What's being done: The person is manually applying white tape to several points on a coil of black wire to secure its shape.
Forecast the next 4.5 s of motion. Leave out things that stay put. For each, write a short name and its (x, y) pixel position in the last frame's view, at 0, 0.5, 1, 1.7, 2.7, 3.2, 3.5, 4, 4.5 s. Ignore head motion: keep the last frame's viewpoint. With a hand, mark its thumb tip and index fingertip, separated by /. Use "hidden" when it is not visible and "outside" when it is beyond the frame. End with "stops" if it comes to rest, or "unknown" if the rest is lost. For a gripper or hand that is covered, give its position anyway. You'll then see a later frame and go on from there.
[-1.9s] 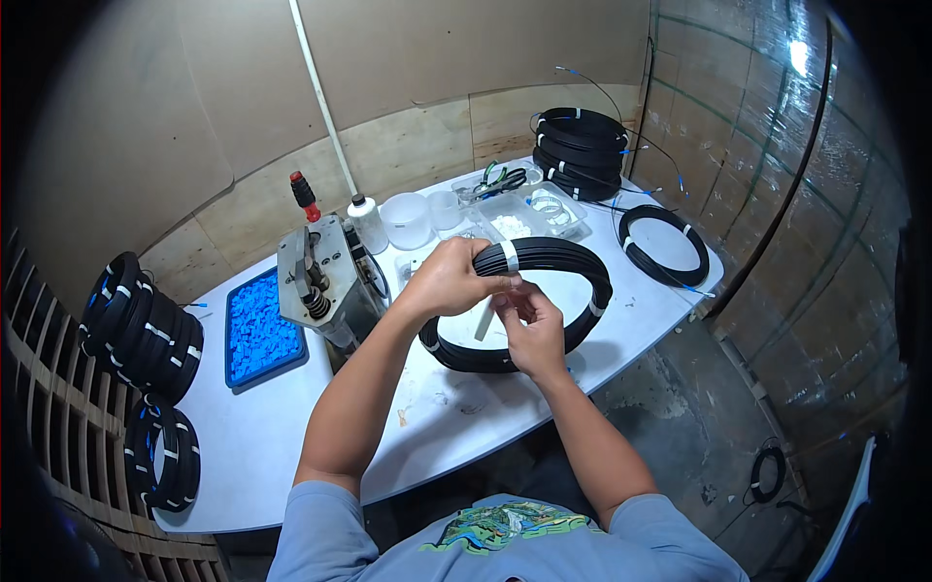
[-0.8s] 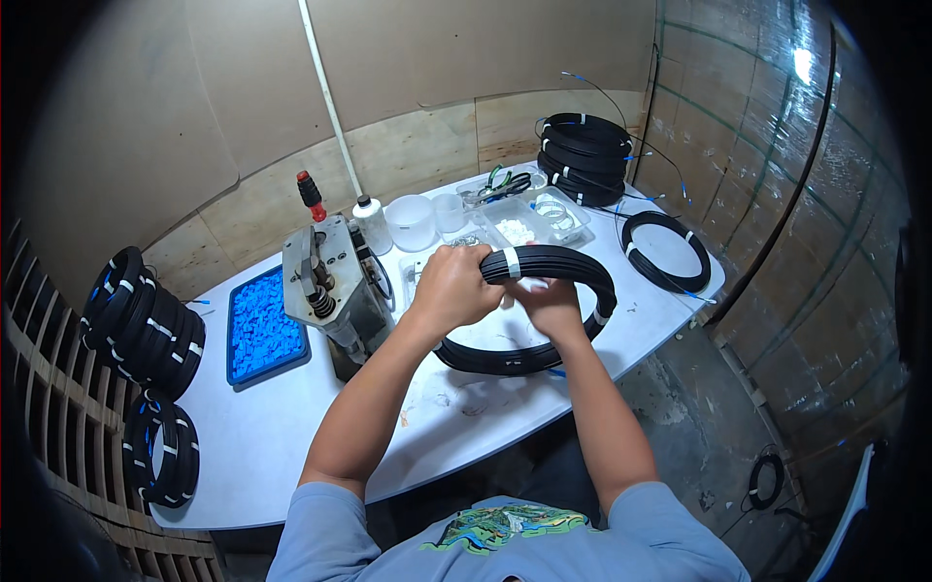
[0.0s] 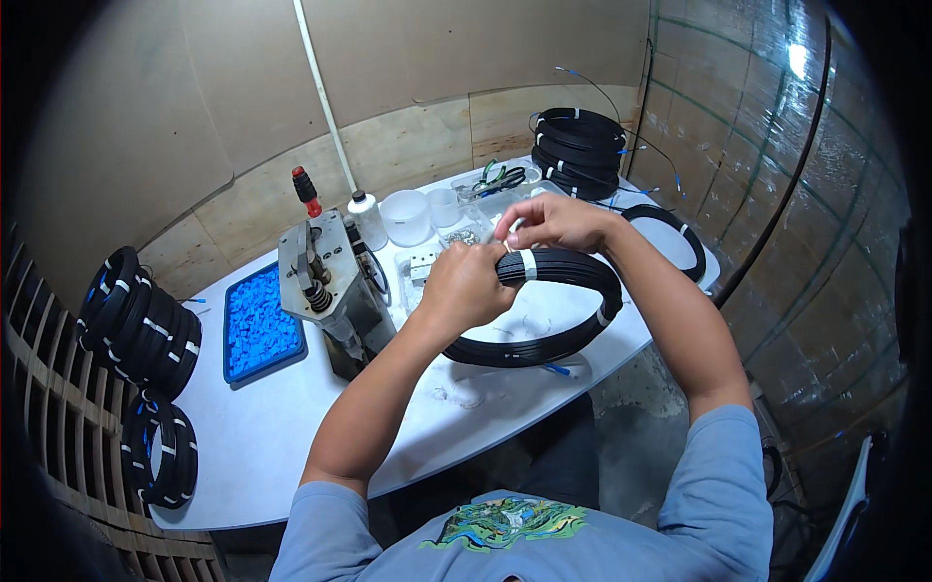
white tape roll: (511, 250) (552, 320) (521, 310) (513, 294) (519, 182) (539, 317) (533, 312) (537, 318) (529, 320)
right hand: (507, 243)/(494, 243) (515, 274)/(523, 297) (510, 233)/(503, 260) (515, 220)/(531, 275) (501, 199)/(490, 181) (520, 362)/(549, 309) (545, 327)/(551, 306) (536, 276)/(531, 283) (530, 276)/(527, 293)

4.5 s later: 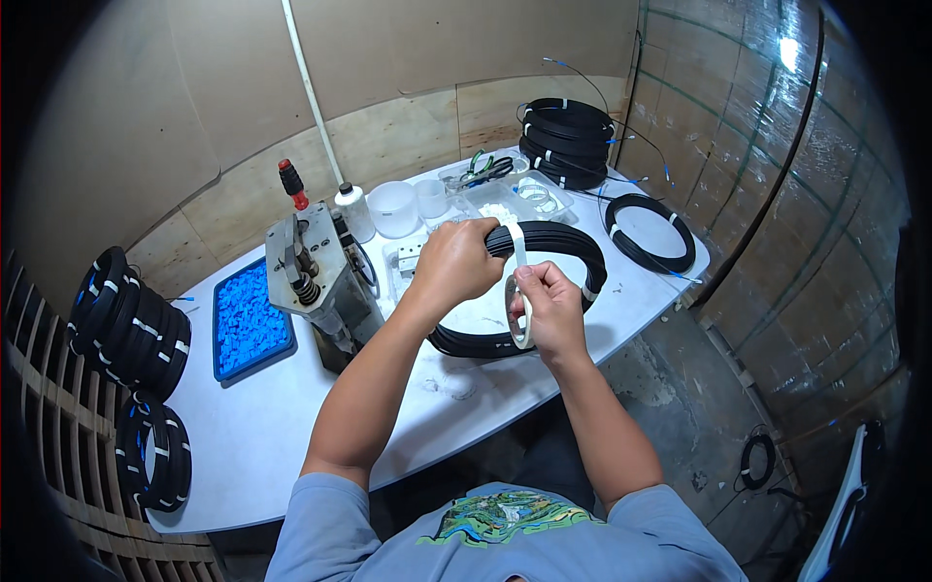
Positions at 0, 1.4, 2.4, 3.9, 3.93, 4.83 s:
black cable coil: (514, 290) (505, 284) (505, 284) (519, 285) (521, 283) (496, 268)
white tape roll: (520, 310) (546, 294) (612, 235) (605, 296) stops
left hand: (499, 253)/(493, 240) (512, 242)/(484, 233) (488, 246)/(468, 240) (506, 252)/(491, 234) (504, 249)/(488, 231) (461, 233)/(450, 218)
right hand: (519, 266)/(517, 283) (524, 292)/(540, 269) (600, 243)/(610, 249) (532, 251)/(544, 236) (536, 247)/(548, 232) (540, 250)/(547, 230)

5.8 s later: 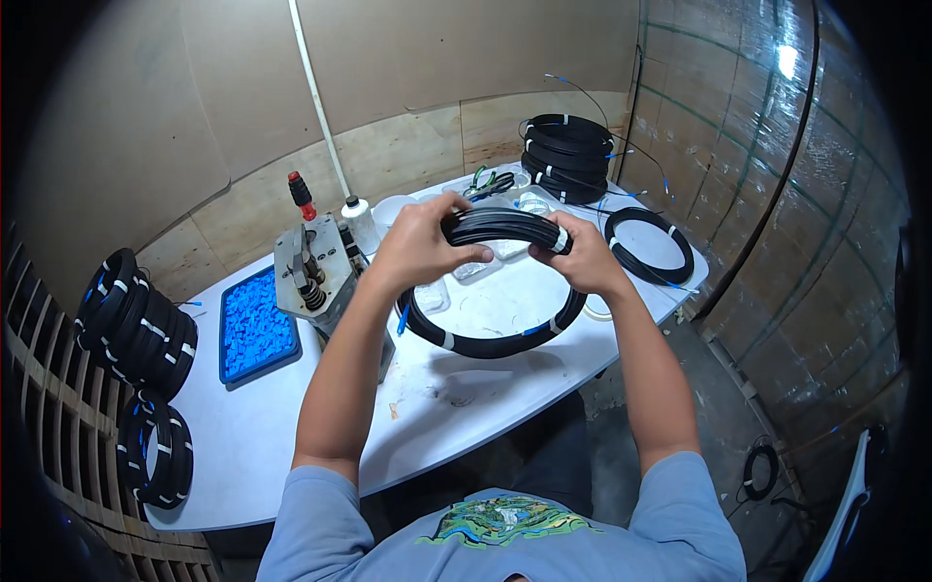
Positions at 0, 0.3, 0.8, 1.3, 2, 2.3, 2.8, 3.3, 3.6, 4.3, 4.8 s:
left hand: (483, 248)/(462, 213) (446, 252)/(440, 229) (474, 260)/(465, 217) (485, 248)/(466, 219) (486, 248)/(481, 227) (481, 249)/(483, 228) (488, 252)/(488, 217) (519, 344)/(519, 340) (507, 344)/(506, 340) (557, 328)/(551, 303) (569, 327)/(562, 317)
right hand: (533, 256)/(539, 244) (551, 261)/(558, 250) (575, 232)/(559, 235) (559, 253)/(557, 229) (541, 267)/(555, 222) (519, 253)/(515, 202) (523, 257)/(518, 219) (528, 256)/(522, 218) (537, 258)/(533, 219) (519, 257)/(516, 217) (533, 252)/(542, 225)

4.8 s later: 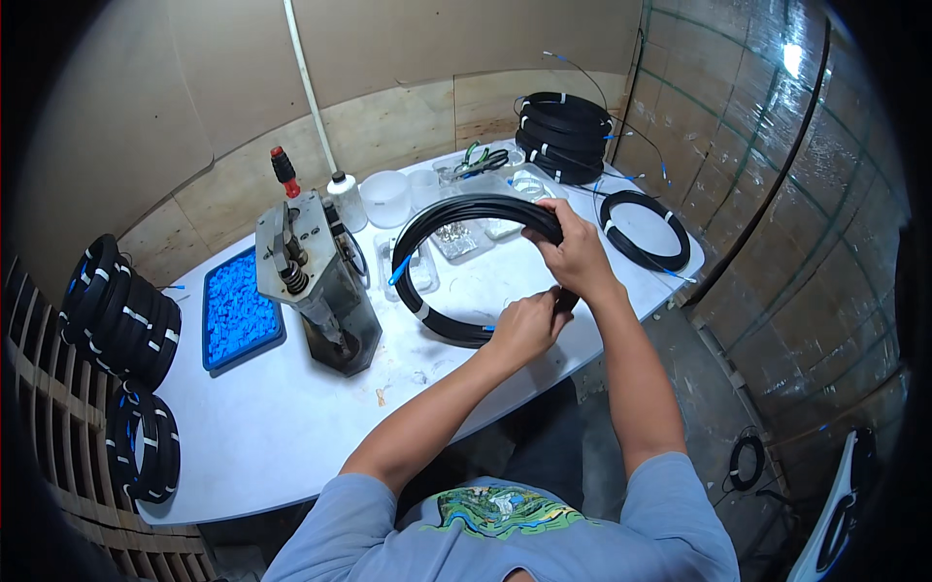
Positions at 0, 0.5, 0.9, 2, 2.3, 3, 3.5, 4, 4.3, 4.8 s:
left hand: (564, 312)/(557, 302) (448, 245)/(430, 222) (459, 247)/(450, 220) (443, 248)/(449, 224) (444, 247)/(443, 230) (463, 247)/(451, 233) (477, 227)/(461, 232) (465, 244)/(459, 230) (446, 244)/(445, 223) (485, 235)/(467, 223)
right hand: (529, 234)/(539, 206) (540, 242)/(555, 223) (529, 244)/(520, 192) (524, 249)/(520, 200) (555, 228)/(548, 227) (524, 256)/(527, 217) (523, 250)/(542, 209) (511, 244)/(509, 199) (509, 242)/(493, 196) (504, 234)/(485, 196)

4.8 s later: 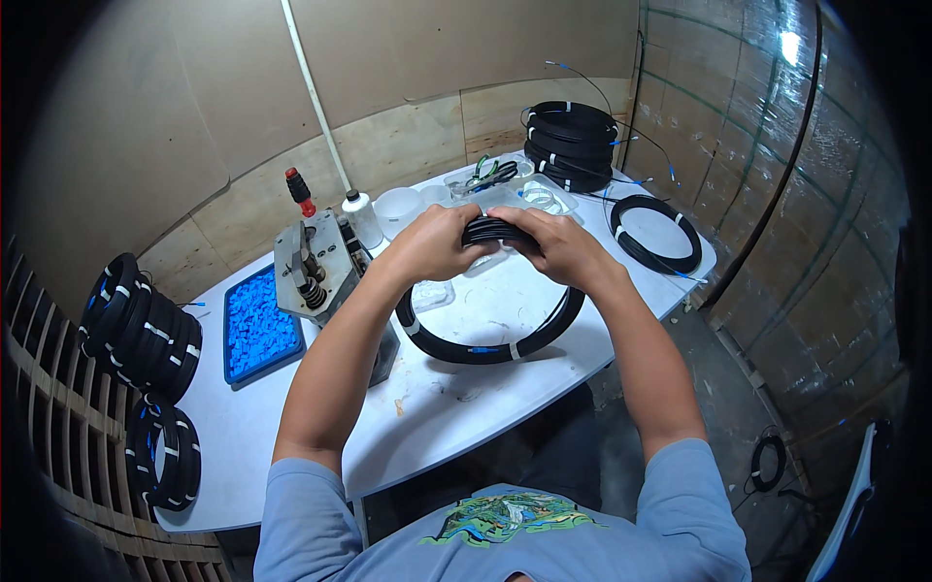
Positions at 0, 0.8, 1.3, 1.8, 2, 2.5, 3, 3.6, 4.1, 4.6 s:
white tape roll: (607, 296) (607, 296) (606, 291) (555, 177) (509, 174) (494, 187) (484, 195) (493, 193) (473, 191) (493, 190)
left hand: (495, 246)/(477, 236) (499, 250)/(478, 237) (490, 252)/(472, 241) (536, 241)/(512, 203) (544, 248)/(520, 199) (526, 228)/(519, 222) (518, 230)/(503, 237) (510, 223)/(504, 240) stops
right hand: (513, 244)/(492, 209) (563, 242)/(561, 201) (614, 311)/(613, 303) (587, 175)/(572, 163) (544, 182)/(529, 156) (517, 179)/(508, 175) (508, 194)/(510, 183) (516, 171)/(514, 159) (518, 158)/(512, 152) (527, 164)/(524, 153)

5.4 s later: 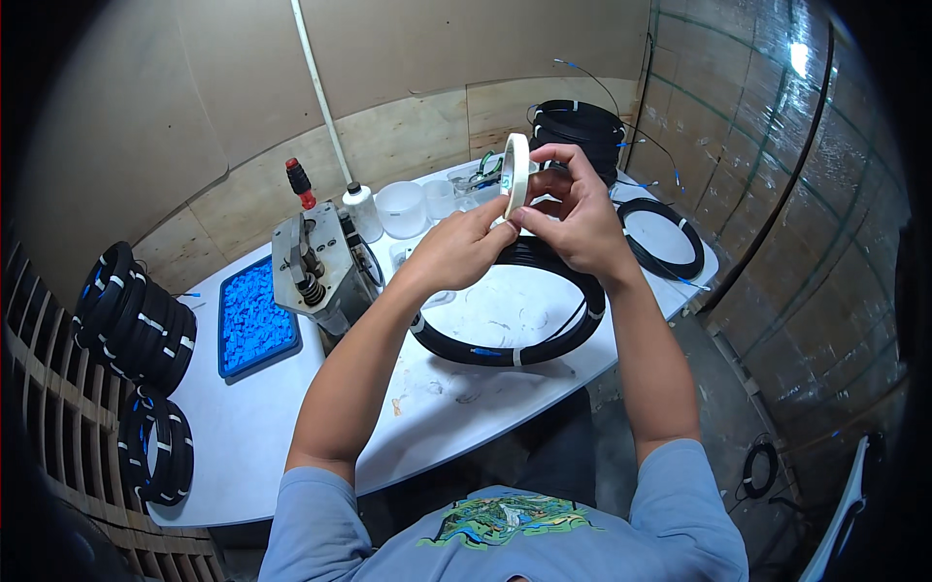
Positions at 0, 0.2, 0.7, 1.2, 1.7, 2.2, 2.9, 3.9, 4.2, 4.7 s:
black cable coil: (507, 300) (508, 300) (506, 299) (508, 300) (506, 300) (508, 299) (509, 298) (508, 298) (506, 296) (487, 291)
white tape roll: (514, 176) (513, 180) (509, 178) (515, 178) (513, 177) (515, 175) (507, 184) (508, 186) (544, 144) (547, 184)
left hand: (514, 224)/(517, 214) (516, 224)/(520, 213) (514, 225)/(511, 215) (518, 224)/(517, 211) (515, 223)/(514, 208) (513, 222)/(513, 212) (521, 223)/(511, 229) (519, 220)/(516, 220) (529, 251)/(500, 186) (493, 249)/(472, 238)
right hand: (518, 213)/(531, 162) (520, 217)/(529, 172) (528, 210)/(530, 185) (531, 212)/(535, 189) (530, 211)/(532, 193) (529, 215)/(532, 195) (546, 189)/(543, 164) (524, 212)/(507, 194) (569, 146)/(545, 140) (548, 163)/(550, 154)

